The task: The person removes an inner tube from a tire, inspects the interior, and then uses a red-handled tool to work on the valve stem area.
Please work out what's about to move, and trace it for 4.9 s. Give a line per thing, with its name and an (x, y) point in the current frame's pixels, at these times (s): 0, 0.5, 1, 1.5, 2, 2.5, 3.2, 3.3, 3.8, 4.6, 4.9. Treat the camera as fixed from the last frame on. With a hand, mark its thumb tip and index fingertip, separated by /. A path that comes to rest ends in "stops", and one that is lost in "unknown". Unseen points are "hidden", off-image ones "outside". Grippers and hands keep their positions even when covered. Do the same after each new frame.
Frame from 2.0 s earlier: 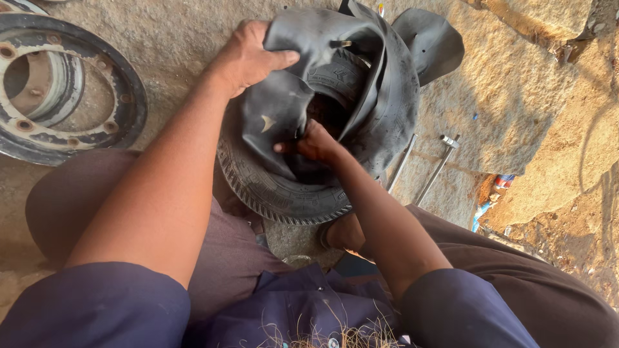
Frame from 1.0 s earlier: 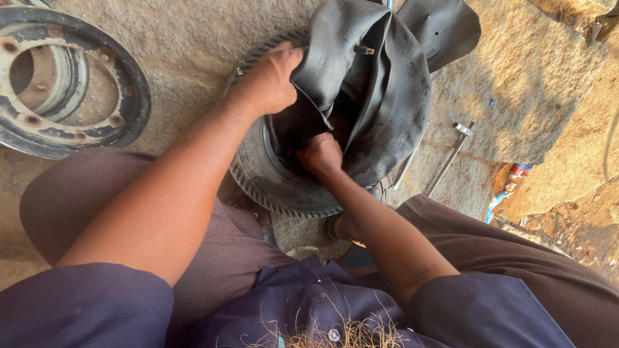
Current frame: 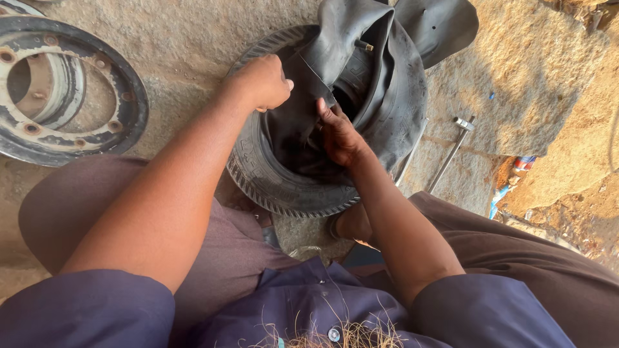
black rubber inner tube: (353, 85) (361, 88) (363, 84) (366, 85) (362, 88) (367, 89) (366, 98) (366, 96) (368, 96) (373, 98) (367, 102)
left hand: (291, 81)/(273, 99) (301, 122)/(302, 92) (271, 113)/(271, 37) (267, 88)/(275, 17) (277, 94)/(277, 31) (287, 91)/(282, 38) (290, 83)/(281, 36) (293, 79)/(277, 47) (292, 85)/(280, 42) (278, 79)/(282, 40) (285, 95)/(280, 44)
right hand: (318, 102)/(310, 96) (311, 117)/(308, 113) (306, 113)/(303, 110) (301, 112)/(297, 106) (289, 127)/(286, 118) (292, 142)/(289, 133) (301, 188)/(308, 172) (313, 187)/(317, 176) (297, 169)/(290, 164) (291, 172)/(282, 169) (292, 167)/(288, 154)

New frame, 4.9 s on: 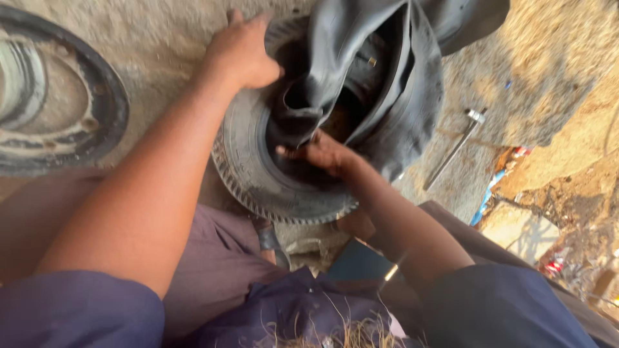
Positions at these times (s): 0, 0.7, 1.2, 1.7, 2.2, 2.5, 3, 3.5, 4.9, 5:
black rubber inner tube: (366, 82) (353, 103) (348, 99) (355, 81) (360, 83) (351, 95) (351, 97) (336, 62) (321, 67) (320, 70)
small black tire: (321, 116) (321, 116) (321, 116) (321, 116) (321, 116) (321, 116) (321, 116) (321, 116) (253, 145) (251, 147)
left hand: (274, 75)/(266, 13) (274, 80)/(259, 22) (274, 78)/(258, 19) (260, 81)/(249, 18) (265, 65)/outside (345, 32)/(329, 25) (341, 177)/(330, 130) (332, 146)/(315, 131) (305, 178)/(302, 159) (305, 180)/(302, 162)
right hand: (283, 155)/(279, 139) (284, 126)/(287, 116) (279, 140)/(273, 125) (277, 158)/(276, 144) (270, 146)/(278, 132) (394, 66)/(395, 68) (414, 112)/(411, 102) (365, 120)/(382, 104) (336, 138)/(338, 136) (332, 137)/(336, 131)

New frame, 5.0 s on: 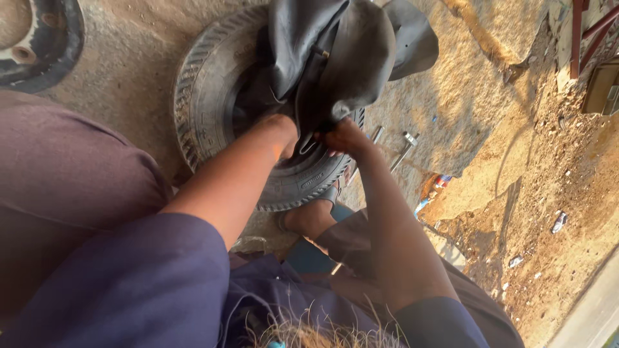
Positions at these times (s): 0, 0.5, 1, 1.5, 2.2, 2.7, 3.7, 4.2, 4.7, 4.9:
black rubber inner tube: (324, 68) (324, 57) (317, 52) (312, 53) (324, 55) (329, 61) (348, 47) (336, 50) (312, 40) (318, 41)
small black tire: (271, 106) (269, 102) (263, 94) (264, 101) (275, 87) (300, 90) (308, 50) (278, 58) (251, 66) (254, 72)
left hand: (280, 166)/(280, 149) (304, 148)/(302, 132) (294, 141)/(289, 127) (282, 148)/(280, 138) (279, 127)/(274, 127) (291, 141)/(278, 132) (272, 80)/(270, 75) (302, 119)/(279, 77) (287, 124)/(267, 101) (287, 115)/(267, 100)
right hand: (318, 133)/(321, 129) (370, 73)/(370, 63) (346, 65)/(358, 62) (317, 100)/(335, 73) (288, 142)/(288, 120) (337, 113)/(335, 117) (292, 128)/(291, 112) (350, 73)/(347, 71) (310, 78)/(329, 64) (310, 112)/(323, 81)

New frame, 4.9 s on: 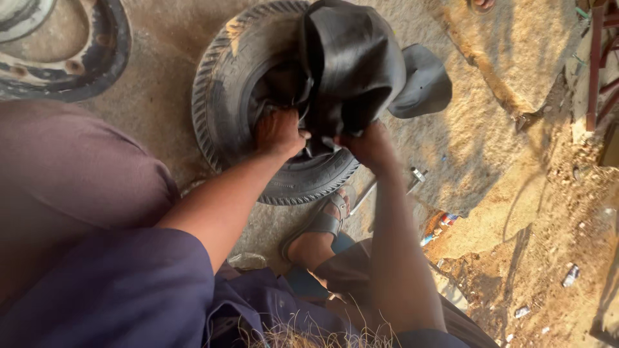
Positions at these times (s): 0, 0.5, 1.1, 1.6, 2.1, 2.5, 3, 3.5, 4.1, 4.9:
black rubber inner tube: (343, 72) (339, 74) (342, 95) (337, 81) (342, 94) (331, 95) (344, 91) (356, 101) (364, 99) (358, 86)
small black tire: (285, 102) (277, 108) (279, 124) (272, 114) (282, 119) (274, 110) (293, 102) (313, 97) (314, 82) (313, 88)
left hand: (307, 139)/(289, 123) (297, 156)/(283, 141) (282, 175)/(279, 162) (294, 171)/(289, 155) (287, 168)/(282, 151) (277, 163)/(276, 148) (278, 144)/(281, 135) (313, 162)/(295, 127) (327, 124)/(314, 102) (323, 124)/(316, 100)
right hand: (332, 139)/(346, 111) (333, 125)/(339, 115) (321, 154)/(330, 132) (328, 152)/(327, 149) (318, 155)/(319, 157) (308, 153)/(319, 168) (323, 156)/(327, 167) (320, 147)/(326, 154) (393, 130)/(389, 136) (344, 124)/(361, 124)

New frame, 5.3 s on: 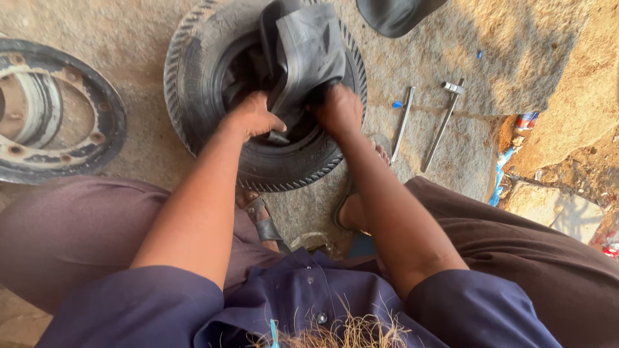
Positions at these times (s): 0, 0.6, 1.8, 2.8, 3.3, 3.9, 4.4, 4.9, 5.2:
black rubber inner tube: (300, 63) (302, 79) (284, 78) (278, 88) (287, 79) (279, 87) (276, 84) (275, 87) (283, 91)
small black tire: (265, 91) (265, 92) (255, 90) (257, 94) (262, 86) (257, 97) (254, 96) (256, 98) (259, 104)
left hand: (281, 129)/(271, 105) (279, 146)/(271, 128) (284, 144)/(279, 122) (292, 133)/(274, 120) (282, 139)/(264, 116) (278, 138)/(267, 122) (275, 138)/(268, 126) (276, 140)/(277, 131) (275, 140)/(273, 128)
right hand: (309, 104)/(329, 93) (324, 113)/(335, 116) (315, 100)/(319, 97) (307, 106)/(317, 101) (311, 105)/(317, 100) (321, 82)/(316, 81) (295, 122)/(311, 88) (300, 127)/(314, 95) (305, 160)/(283, 136)

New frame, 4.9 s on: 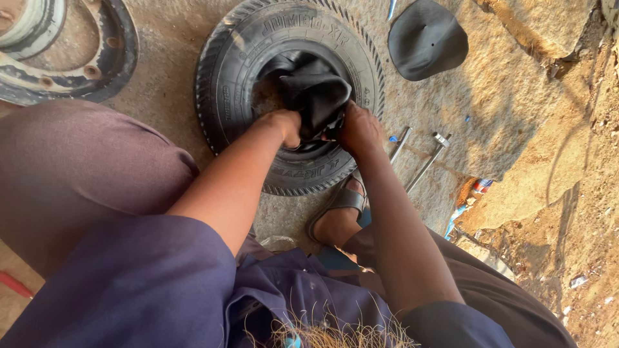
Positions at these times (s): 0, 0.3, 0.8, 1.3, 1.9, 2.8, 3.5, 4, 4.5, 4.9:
black rubber inner tube: (311, 92) (313, 98) (307, 101) (305, 107) (305, 88) (302, 87) (309, 93) (300, 92) (297, 99) (315, 97)
small black tire: (289, 96) (289, 102) (282, 104) (283, 108) (285, 94) (280, 90) (288, 97) (280, 94) (278, 100) (269, 98)
left hand: (292, 141)/(293, 132) (290, 141)/(290, 129) (290, 148)/(284, 135) (281, 152)/(284, 139) (310, 123)/(295, 117) (276, 136)/(279, 129) (274, 130)/(273, 121) (295, 134)/(291, 119) (296, 151)/(285, 125) (295, 153)/(283, 108)
right hand: (325, 137)/(346, 112) (319, 169)/(304, 139) (321, 165)/(308, 154) (331, 147)/(332, 125) (334, 111)/(341, 112) (329, 124)/(337, 113) (316, 128)/(324, 126) (331, 122)/(336, 107) (309, 88)/(321, 85) (356, 87)/(350, 93)

